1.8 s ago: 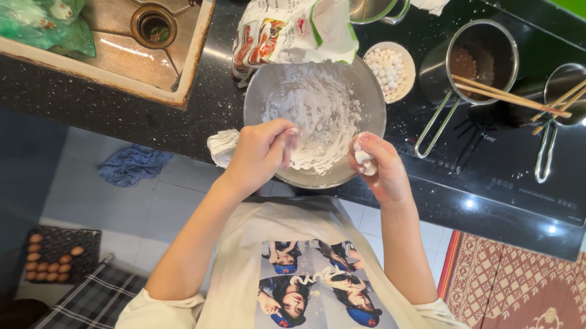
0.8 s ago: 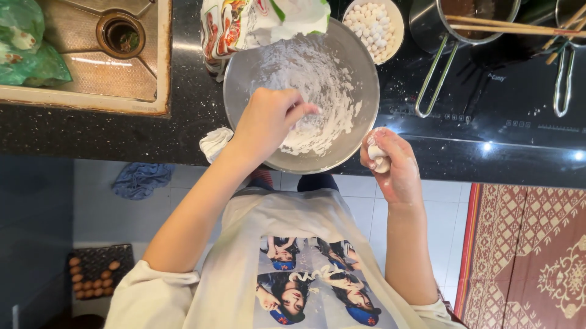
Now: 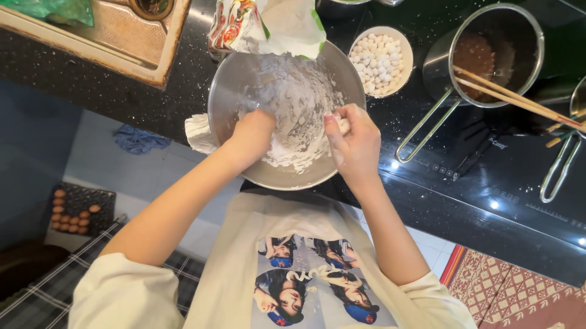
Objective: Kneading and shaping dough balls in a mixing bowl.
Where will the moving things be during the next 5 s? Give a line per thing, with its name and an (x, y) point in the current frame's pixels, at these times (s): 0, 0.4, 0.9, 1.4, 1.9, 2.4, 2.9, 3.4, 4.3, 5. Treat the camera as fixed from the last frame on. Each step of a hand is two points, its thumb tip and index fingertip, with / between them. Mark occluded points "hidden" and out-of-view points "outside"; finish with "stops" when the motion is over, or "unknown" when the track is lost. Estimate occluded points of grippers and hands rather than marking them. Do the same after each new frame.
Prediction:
lump of white dough: (342, 124) (331, 124) (341, 124) (349, 130) (354, 132) (343, 132) (329, 133) stops
left hand: (265, 142)/(266, 132) (268, 137)/(272, 136) (265, 143)/(274, 139) (283, 25)/(294, 17) (278, 13)/(287, 13) (272, 143)/(270, 134) (268, 149)/(274, 142) (269, 147)/(269, 139) (283, 108)/(291, 97) outside/(280, 0)
right hand: (326, 117)/(336, 119) (315, 113)/(328, 117) (324, 109)/(332, 115) (330, 116)/(335, 125) (336, 118)/(339, 125) (325, 118)/(330, 126) (314, 119)/(324, 126) (311, 116)/(321, 122) (310, 114)/(320, 116) (312, 117)/(320, 121)

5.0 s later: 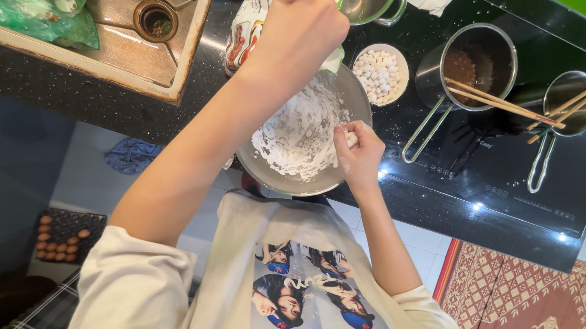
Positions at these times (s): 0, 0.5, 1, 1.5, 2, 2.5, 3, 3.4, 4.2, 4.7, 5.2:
lump of white dough: (351, 139) (355, 144) (358, 155) (337, 142) (329, 121) (328, 116) (320, 115) (336, 125) (344, 126) (331, 136) (300, 158)
left hand: (312, 28)/(316, 29) (318, 36)/(323, 35) (354, 92)/(357, 85) (328, 150)/(333, 139) (315, 128)/(322, 122) (309, 118)/(298, 108) (305, 113)/(315, 103) (327, 141)/(324, 99) (334, 165)/(339, 137) (337, 148)/(340, 128) (302, 164)/(302, 154)
right hand: (338, 127)/(344, 130) (341, 132)/(348, 135) (371, 145)/(360, 144) (338, 149)/(339, 138) (339, 131)/(372, 104) (325, 122)/(327, 106) (324, 128)/(319, 117) (340, 131)/(345, 106) (339, 142)/(352, 114) (341, 144)/(339, 122) (316, 166)/(322, 142)

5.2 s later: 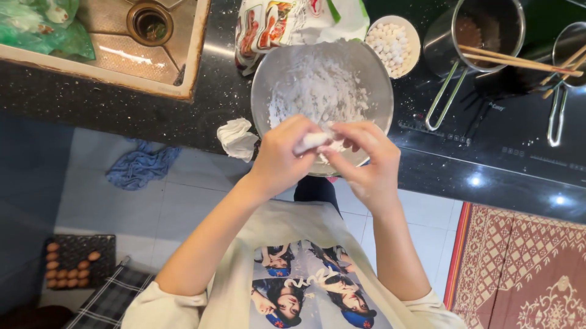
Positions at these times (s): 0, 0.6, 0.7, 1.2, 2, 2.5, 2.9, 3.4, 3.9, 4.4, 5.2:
lump of white dough: (313, 141) (285, 133) (279, 121) (279, 90) (273, 86) (292, 112) (304, 141) (302, 142) (314, 97) (318, 92) (314, 83)
left hand: (316, 146)/(316, 136) (296, 137)/(292, 131) (292, 124)/(286, 120) (288, 93)/(279, 88) (281, 91)/(274, 82) (302, 117)/(295, 108) (312, 152)/(319, 145) (308, 130)/(313, 138) (273, 81)/(318, 85) (271, 74)/(324, 77) (270, 64)/(317, 65)
right hand: (331, 148)/(335, 121) (375, 127)/(358, 143) (365, 116)/(355, 127) (346, 95)/(342, 88) (330, 105)/(336, 67) (311, 132)/(309, 105) (322, 147)/(317, 130) (398, 111)/(387, 125) (333, 130)/(337, 123) (298, 191)/(292, 134) (311, 181)/(319, 131)

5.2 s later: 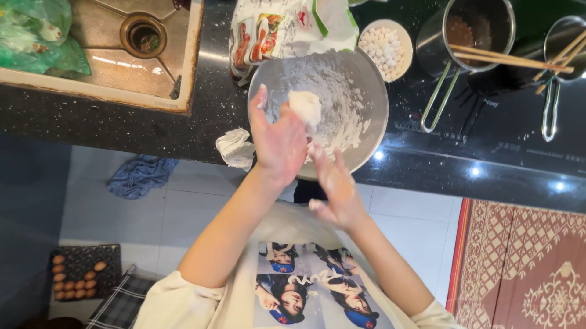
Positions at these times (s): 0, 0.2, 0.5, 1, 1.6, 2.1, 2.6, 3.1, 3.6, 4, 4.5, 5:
lump of white dough: (305, 107) (300, 111) (328, 149) (302, 144) (290, 110) (307, 120) (344, 143) (328, 120) (290, 107) (310, 143) (315, 144) (329, 110)
left hand: (260, 92)/(307, 89) (264, 99)/(304, 93) (317, 119)/(348, 135) (295, 128)/(304, 138) (245, 100)/(293, 94) (257, 105)/(312, 101) (294, 118)/(344, 133) (283, 102)/(336, 103) (254, 92)/(292, 83) (302, 116)/(316, 140) (317, 137)/(309, 147) (300, 95)/(333, 96)
right hand: (307, 204)/(312, 154) (338, 161)/(345, 138) (336, 149)/(340, 128) (370, 112)/(368, 113) (299, 188)/(292, 155) (295, 220)/(298, 163) (294, 222)/(323, 164) (311, 212)/(325, 165) (335, 166)/(332, 148) (324, 149)/(322, 128) (327, 145)/(333, 131) (341, 150)/(361, 128)

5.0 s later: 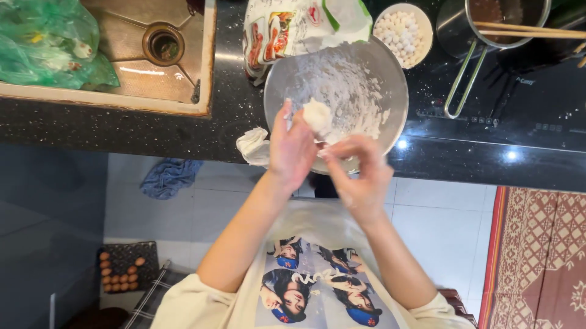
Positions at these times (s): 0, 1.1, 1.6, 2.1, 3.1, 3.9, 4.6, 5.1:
lump of white dough: (317, 116) (338, 123) (322, 105) (316, 89) (313, 125) (306, 126) (307, 103) (305, 96)
left hand: (286, 104)/(320, 102) (284, 121)/(332, 118) (267, 89)/(328, 92) (281, 71)/(321, 76) (287, 107)/(317, 117) (294, 116)/(309, 117) (263, 86)/(309, 90) (258, 85)/(303, 84)
right hand: (329, 157)/(346, 136) (324, 209)/(314, 159) (322, 188)/(318, 144) (362, 137)/(363, 120) (334, 135)/(337, 108) (320, 129)/(324, 99) (318, 132)/(334, 107) (280, 187)/(278, 125)

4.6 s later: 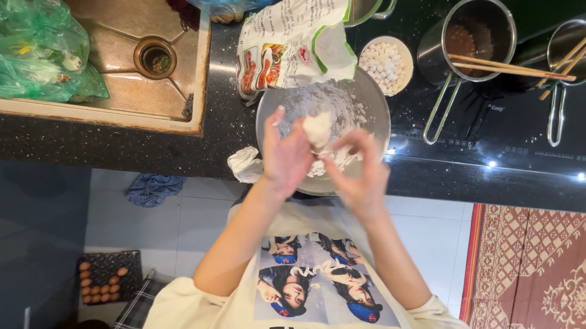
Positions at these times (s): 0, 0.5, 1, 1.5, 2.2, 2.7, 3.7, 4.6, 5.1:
lump of white dough: (317, 128) (314, 121) (322, 126) (331, 128) (325, 133) (308, 139) (314, 133) (304, 126) (322, 149)
left hand: (278, 111)/(319, 116) (272, 109)/(313, 109) (270, 111)/(321, 113) (283, 110)/(337, 113) (299, 122)/(328, 128) (325, 143)/(316, 137) (268, 115)/(319, 108) (260, 107)/(310, 104) (308, 129)/(325, 138)
right hand: (327, 156)/(343, 135) (289, 206)/(290, 148) (318, 200)/(305, 170) (303, 223)/(300, 178) (359, 152)/(356, 144) (363, 142)/(365, 137) (305, 214)/(317, 174) (304, 231)/(342, 187) (334, 160)/(336, 147)

